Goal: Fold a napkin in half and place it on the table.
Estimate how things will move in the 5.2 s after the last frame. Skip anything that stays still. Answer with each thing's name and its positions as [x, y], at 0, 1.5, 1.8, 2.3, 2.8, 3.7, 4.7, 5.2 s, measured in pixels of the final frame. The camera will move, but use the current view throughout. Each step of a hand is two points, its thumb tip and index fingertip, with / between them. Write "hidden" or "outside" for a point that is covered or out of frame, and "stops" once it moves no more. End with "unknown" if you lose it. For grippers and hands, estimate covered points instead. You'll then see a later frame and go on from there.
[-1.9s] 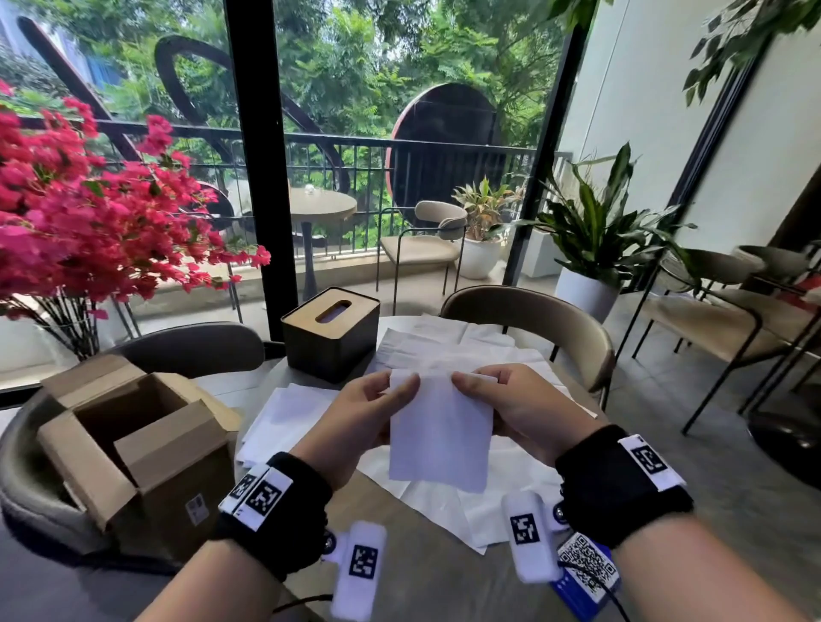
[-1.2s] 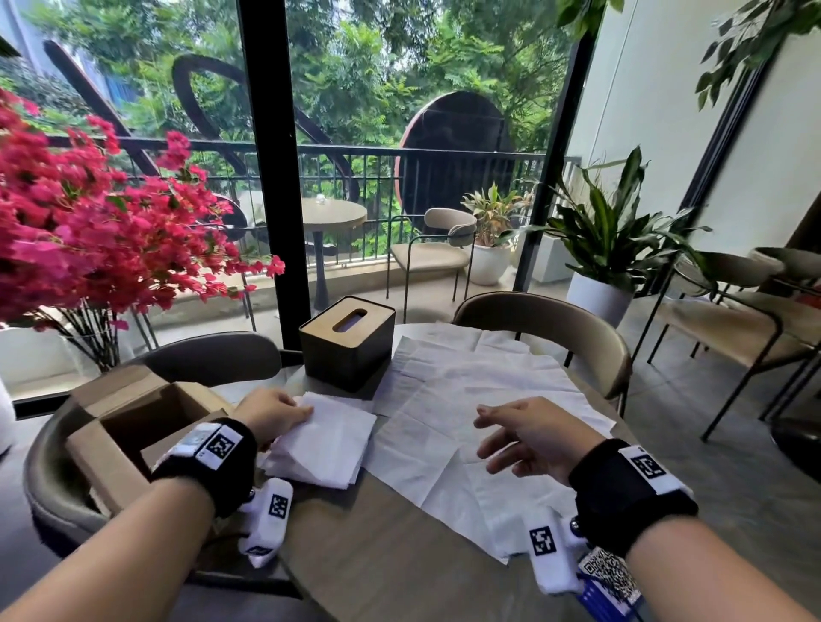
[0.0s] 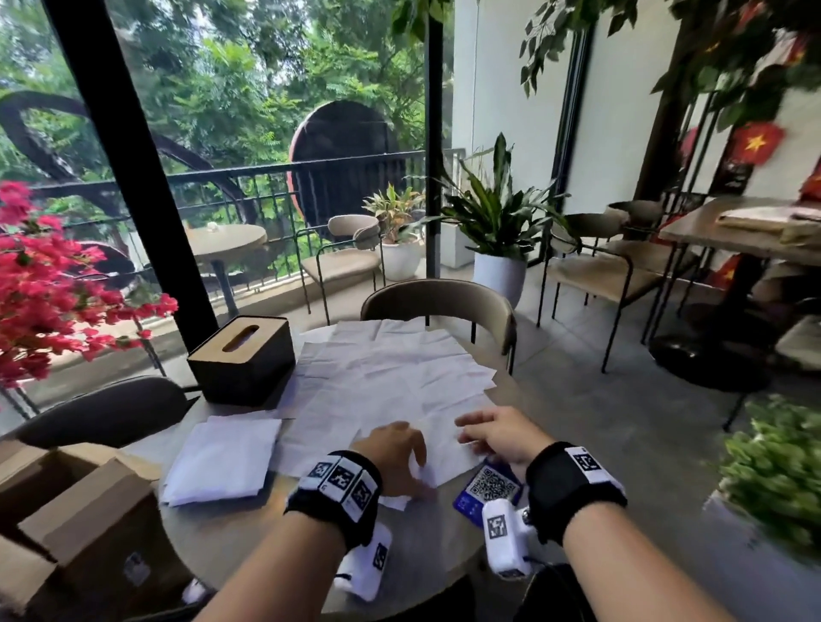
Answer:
white paper napkin: [423, 442] [394, 408] [378, 434] [355, 404] [385, 413] [373, 411] [368, 395] [365, 405]
left hand: [434, 500]/[418, 468] [366, 365]/[360, 349] [359, 352]/[355, 358] [340, 323]/[339, 327] [357, 371]/[356, 363] [357, 378]/[365, 361] [348, 390]/[361, 381] [350, 375]/[362, 375]
right hand: [465, 436]/[458, 429] [440, 343]/[438, 352] [427, 340]/[428, 339] [426, 385]/[404, 415] [410, 383]/[403, 373] [409, 368]/[410, 378] [402, 372]/[386, 368] [432, 380]/[388, 387]

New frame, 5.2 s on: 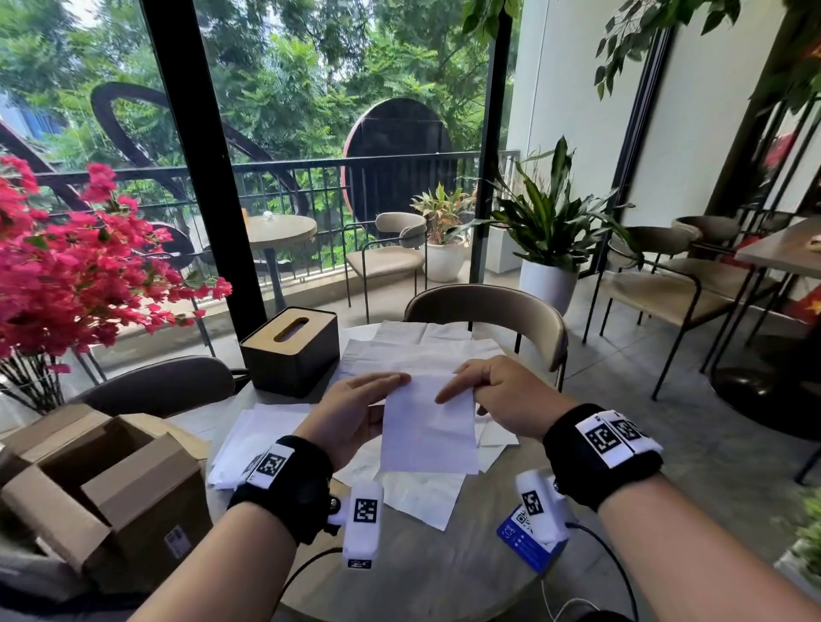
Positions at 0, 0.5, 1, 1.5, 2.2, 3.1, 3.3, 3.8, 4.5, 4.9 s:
white paper napkin: [430, 425] [431, 447] [223, 433] [182, 480] [245, 441] stops
white paper napkin: [421, 487] [421, 487] [421, 487] [421, 487] [416, 467] [409, 437] [397, 438] [400, 450] [415, 395] [411, 384]
left hand: [399, 381]/[411, 381] [418, 393]/[403, 385] [299, 411]/[299, 407] [275, 426]/[265, 394] [391, 455]/[382, 441] [388, 394]/[388, 400] [379, 393]/[380, 405] [368, 405]/[380, 421] [361, 382]/[368, 390] [354, 349]/[348, 381]
right hand: [485, 396]/[439, 398] [462, 397]/[448, 382] [427, 405]/[424, 397] [431, 427]/[426, 428] [472, 433]/[459, 435] [423, 455]/[452, 393] [436, 427]/[430, 399] [451, 391]/[432, 376] [453, 327]/[449, 334] [446, 320]/[450, 331]

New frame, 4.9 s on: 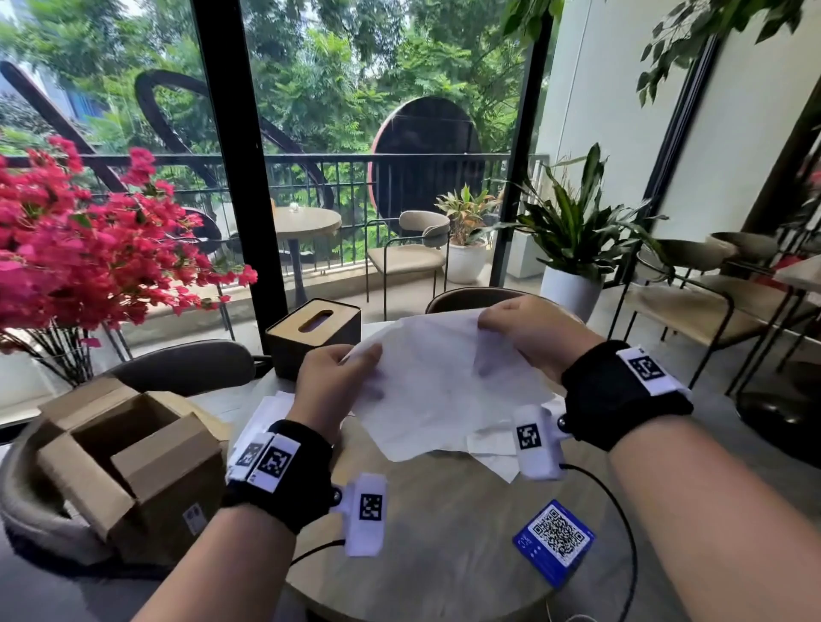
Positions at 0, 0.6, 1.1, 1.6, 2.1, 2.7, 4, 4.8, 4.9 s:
white paper napkin: [443, 385] [439, 379] [452, 408] [447, 406] [437, 403] [414, 404] [454, 419] [407, 423] [399, 428]
left hand: [381, 345]/[373, 376] [378, 356]/[385, 356] [386, 385]/[388, 398] [378, 372]/[377, 387] [362, 348]/[361, 368] [369, 323]/[354, 355] [389, 383]/[399, 369] [386, 392]/[401, 392] [383, 397]/[398, 397]
right hand: [476, 322]/[479, 334] [489, 333]/[475, 344] [511, 362]/[494, 366] [493, 390]/[480, 391] [486, 399]/[510, 346] [462, 429]/[469, 401] [463, 356]/[454, 366] [432, 387]/[421, 394] [422, 396]/[413, 395]

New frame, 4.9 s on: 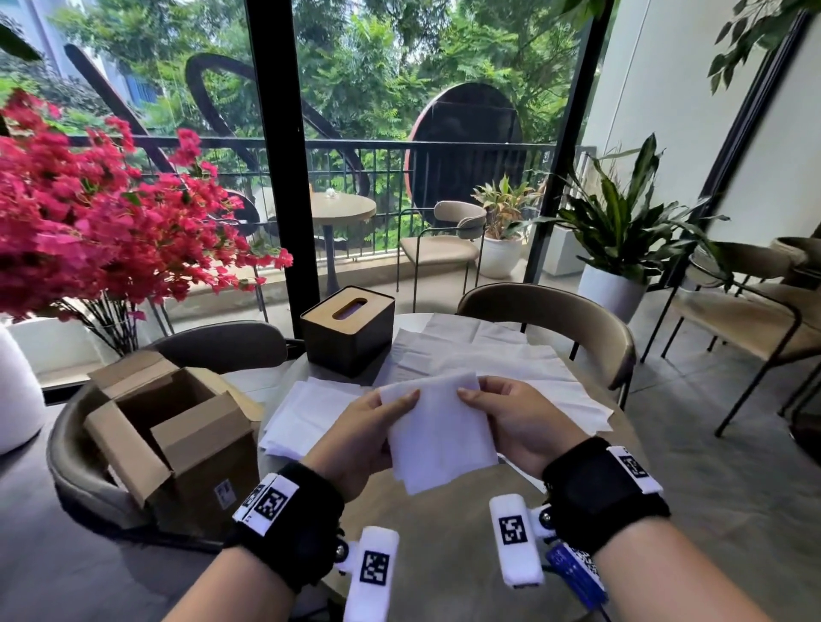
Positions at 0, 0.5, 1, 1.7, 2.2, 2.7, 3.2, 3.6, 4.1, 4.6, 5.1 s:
white paper napkin: [439, 430] [324, 394] [325, 418] stops
white paper napkin: [539, 385] [539, 385] [539, 385] [539, 385] [539, 385] [589, 417] [578, 387] [503, 366] [508, 415] [534, 438] [553, 394]
left hand: [418, 393]/[433, 394] [324, 395]/[323, 391] [325, 415]/[298, 397] [491, 459]/[473, 407] [532, 438]/[525, 391] [525, 394]/[509, 406] [489, 336]/[496, 351] [430, 338]/[444, 358] [401, 363]/[444, 373] [461, 406]/[436, 381] [495, 373]/[532, 405]
right hand: [458, 395]/[448, 393] [399, 396]/[402, 391] [480, 395]/[479, 399] [582, 433]/[568, 429] [575, 454]/[562, 442] [575, 449]/[566, 442] [590, 391]/[612, 369] [542, 355]/[526, 365] [555, 324]/[531, 335] [565, 340]/[553, 342] [555, 339]/[532, 344]

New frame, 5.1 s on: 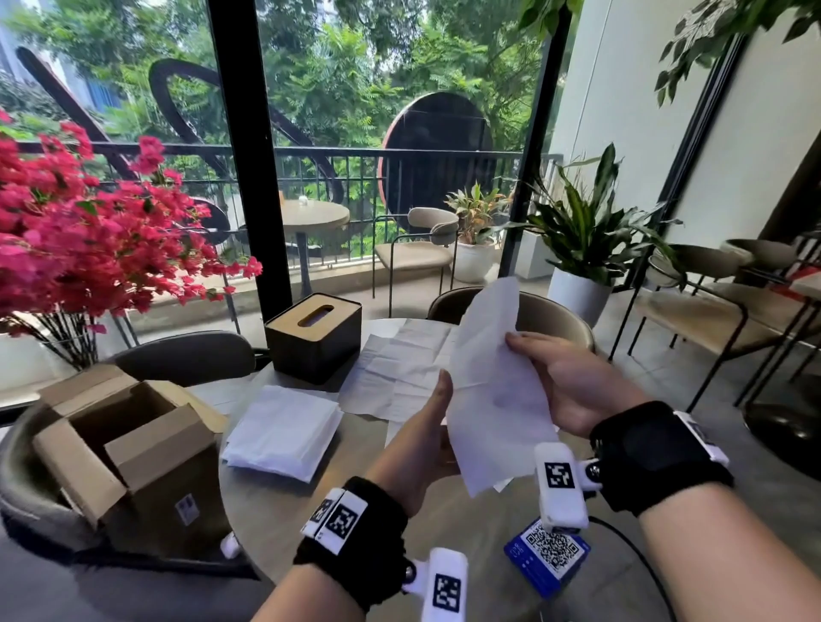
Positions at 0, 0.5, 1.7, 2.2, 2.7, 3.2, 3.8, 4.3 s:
white paper napkin: [494, 391] [496, 447] [449, 411] [447, 428] [361, 427] [299, 433] [284, 420] [284, 420]
white paper napkin: [469, 413] [469, 413] [469, 413] [469, 413] [469, 413] [469, 413] [469, 413] [492, 451]
left hand: [449, 374]/[487, 404] [477, 400]/[483, 430] [462, 375]/[451, 380] [424, 382]/[426, 377] [360, 387]/[355, 396] [286, 412]/[277, 410] [448, 467]/[439, 429] [437, 441]/[427, 436]
right hand: [505, 340]/[486, 345] [522, 385]/[512, 389] [457, 399]/[453, 385] [468, 393]/[454, 390] [444, 421]/[442, 423] [520, 421]/[518, 426] [508, 444]/[509, 445] [513, 443]/[512, 444]

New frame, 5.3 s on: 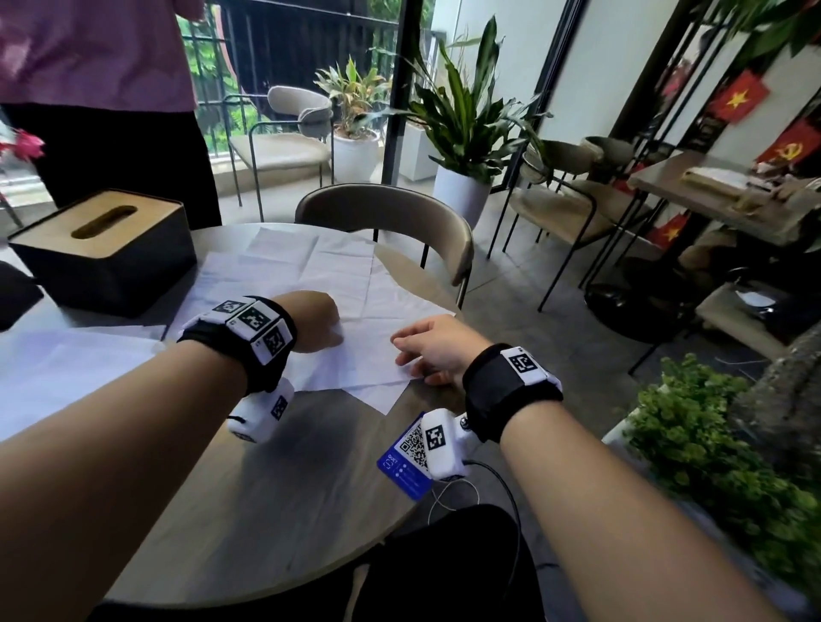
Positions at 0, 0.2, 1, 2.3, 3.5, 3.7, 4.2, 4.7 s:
white paper napkin: [353, 340] [347, 336] [295, 270] [177, 352] [264, 297] [224, 327] [23, 429] outside
left hand: [339, 334]/[325, 333] [338, 329]/[324, 324] [277, 194]/[293, 198] [278, 332]/[266, 321] [324, 276]/[345, 277] [308, 286]/[347, 292] [237, 320]/[255, 326] [80, 361]/[51, 383]
right hand: [395, 340]/[393, 341] [395, 342]/[394, 345] [417, 248]/[413, 263] [369, 293]/[370, 291] [364, 258]/[363, 272] [351, 296]/[349, 304] [345, 310]/[350, 322] [381, 333]/[381, 341]

